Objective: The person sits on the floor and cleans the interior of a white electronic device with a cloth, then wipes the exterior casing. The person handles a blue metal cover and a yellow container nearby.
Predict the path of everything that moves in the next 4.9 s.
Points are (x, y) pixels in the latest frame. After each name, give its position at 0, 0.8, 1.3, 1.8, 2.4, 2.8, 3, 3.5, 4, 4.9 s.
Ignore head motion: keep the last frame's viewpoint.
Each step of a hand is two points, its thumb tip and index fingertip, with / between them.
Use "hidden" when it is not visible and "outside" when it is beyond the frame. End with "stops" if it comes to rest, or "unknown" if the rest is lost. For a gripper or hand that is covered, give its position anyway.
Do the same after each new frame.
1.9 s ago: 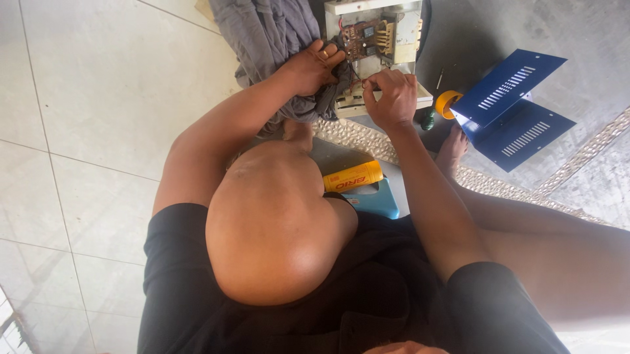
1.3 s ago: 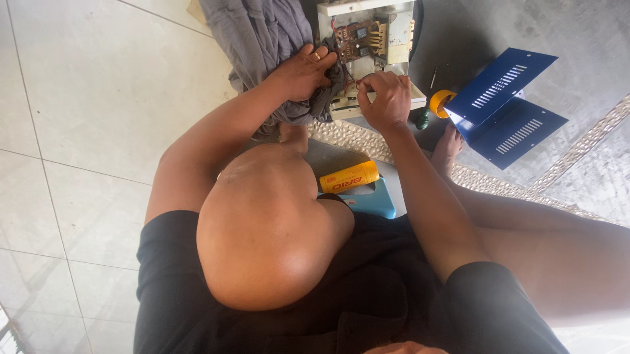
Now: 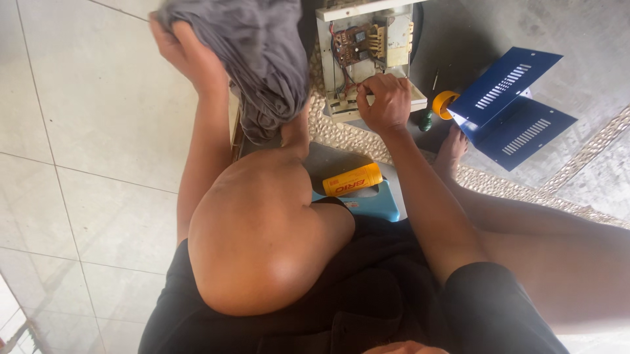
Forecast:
large gray cloth: (254, 51) (248, 35) (260, 37) (256, 34) (260, 38) (260, 39) (260, 38) (265, 40) (266, 42) (257, 39)
left hand: (186, 20)/(183, 6) (303, 49)/(302, 47) (320, 74)/(323, 75) (323, 90)/(324, 82) (320, 90)/(328, 90) (316, 92)/(329, 84) (323, 84)/(324, 82) (324, 94)/(329, 95) (324, 89)/(327, 87) (307, 42)/(310, 36)

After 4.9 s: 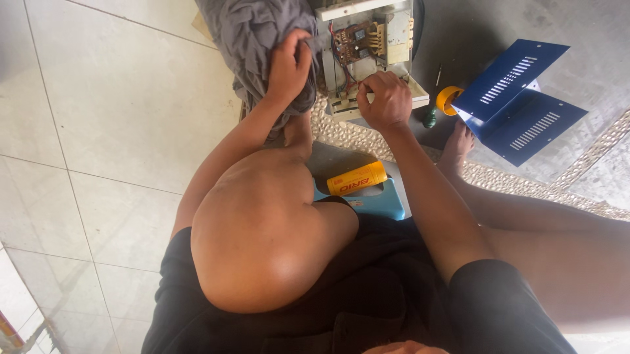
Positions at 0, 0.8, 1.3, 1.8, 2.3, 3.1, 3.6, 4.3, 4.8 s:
left hand: (305, 44)/(307, 38) (323, 60)/(320, 30) (317, 52)/(324, 30) (318, 59)/(323, 23) (316, 65)/(321, 46) (313, 78)/(317, 72) (301, 72)/(295, 73) (303, 74)/(321, 50) (306, 69)/(324, 55)

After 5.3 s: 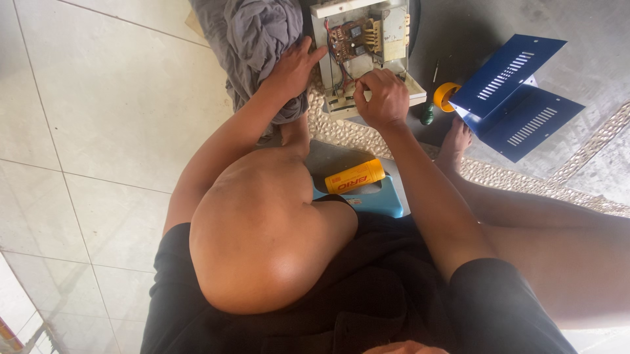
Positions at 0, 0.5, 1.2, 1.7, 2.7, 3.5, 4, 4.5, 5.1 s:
white ACE-500 electronic device: (365, 53) (360, 58) (354, 70) (354, 70) (372, 66) (369, 64) (363, 65) (364, 80) (364, 80)
large gray cloth: (256, 47) (252, 52) (269, 78) (262, 57) (245, 54) (239, 59) (239, 55) (248, 50) (140, 112)
left hand: (302, 68)/(322, 49) (309, 99)/(298, 82) (274, 77)/(264, 64) (313, 112)/(295, 85) (338, 81)/(338, 79) (339, 83)/(336, 82) (337, 81)/(336, 78) (244, 74)/(233, 60) (75, 133)/(34, 110)
right hand: (362, 83)/(364, 88) (389, 62)/(393, 67) (265, 114)/(285, 81) (312, 151)/(311, 142) (316, 110)/(332, 97) (321, 113)/(331, 102) (319, 101)/(316, 98) (295, 126)/(294, 115) (277, 62)/(279, 51)

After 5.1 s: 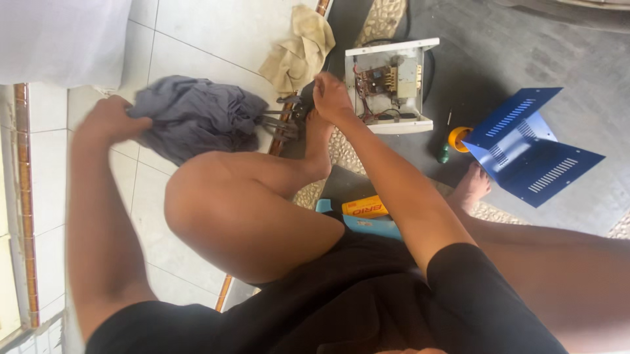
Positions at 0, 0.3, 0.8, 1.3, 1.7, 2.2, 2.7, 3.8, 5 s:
white ACE-500 electronic device: (391, 87) (391, 87) (391, 87) (367, 75) (372, 73) (373, 75) (372, 71) (361, 50) (364, 55)
small beige rag: (298, 51) (296, 50) (397, 137) (395, 147) (395, 147) (395, 147) (395, 147) (407, 88) (341, 47)
left hand: (150, 126)/(127, 107) (189, 134)/(181, 111) (286, 139)/(283, 125) (349, 131)/(329, 112) (349, 119)/(338, 104) (360, 124)/(341, 105) (356, 119)/(349, 106) (330, 64)/(332, 58) (337, 68)/(338, 68)
right hand: (315, 86)/(318, 77) (305, 73)/(314, 60) (413, 86)/(405, 89) (396, 123)/(417, 98) (399, 115)/(414, 100) (400, 114)/(414, 105) (402, 105)/(416, 101) (432, 71)/(450, 45) (338, 71)/(342, 52)

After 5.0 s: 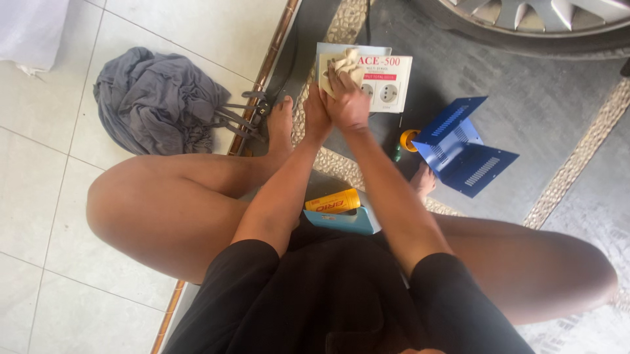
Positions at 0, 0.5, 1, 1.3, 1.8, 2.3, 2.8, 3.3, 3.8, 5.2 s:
white ACE-500 electronic device: (364, 81) (354, 75) (354, 74) (352, 75) (356, 76) stops
small beige rag: (343, 69) (385, 75) (375, 79) (374, 79) (375, 78) (371, 79) (366, 71) (366, 76) (339, 76) (343, 78)
left hand: (328, 87)/(325, 85) (316, 81)/(317, 81) (314, 82)/(317, 82) (315, 81)/(317, 82) (309, 73)/(316, 72) (309, 71)/(317, 76) (309, 74)/(318, 80) (308, 76)/(319, 82) (315, 82)/(315, 74) (310, 77)/(318, 76)
right hand: (325, 89)/(331, 71) (365, 107)/(361, 85) (360, 105)/(354, 89) (358, 107)/(353, 89) (353, 120)/(359, 96) (347, 110)/(353, 93) (345, 105)/(350, 89) (344, 106)/(352, 94) (330, 111)/(328, 101) (331, 99)/(333, 97)

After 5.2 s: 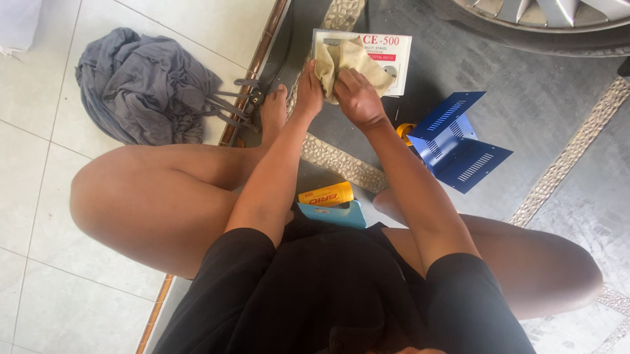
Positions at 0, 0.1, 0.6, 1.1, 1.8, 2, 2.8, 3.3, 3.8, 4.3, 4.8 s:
small beige rag: (351, 67) (353, 64) (354, 61) (354, 62) (358, 69) (364, 69) (364, 63) (340, 31) (392, 33) (352, 49) (401, 41)
right hand: (335, 89)/(337, 87) (338, 85)/(340, 85) (333, 91)/(333, 87) (341, 88)/(343, 87) (342, 88)/(338, 85) (362, 90)/(358, 84) (349, 90)/(346, 84) (325, 57)/(325, 43) (380, 46)/(386, 30) (338, 72)/(343, 70) (398, 46)/(404, 28)

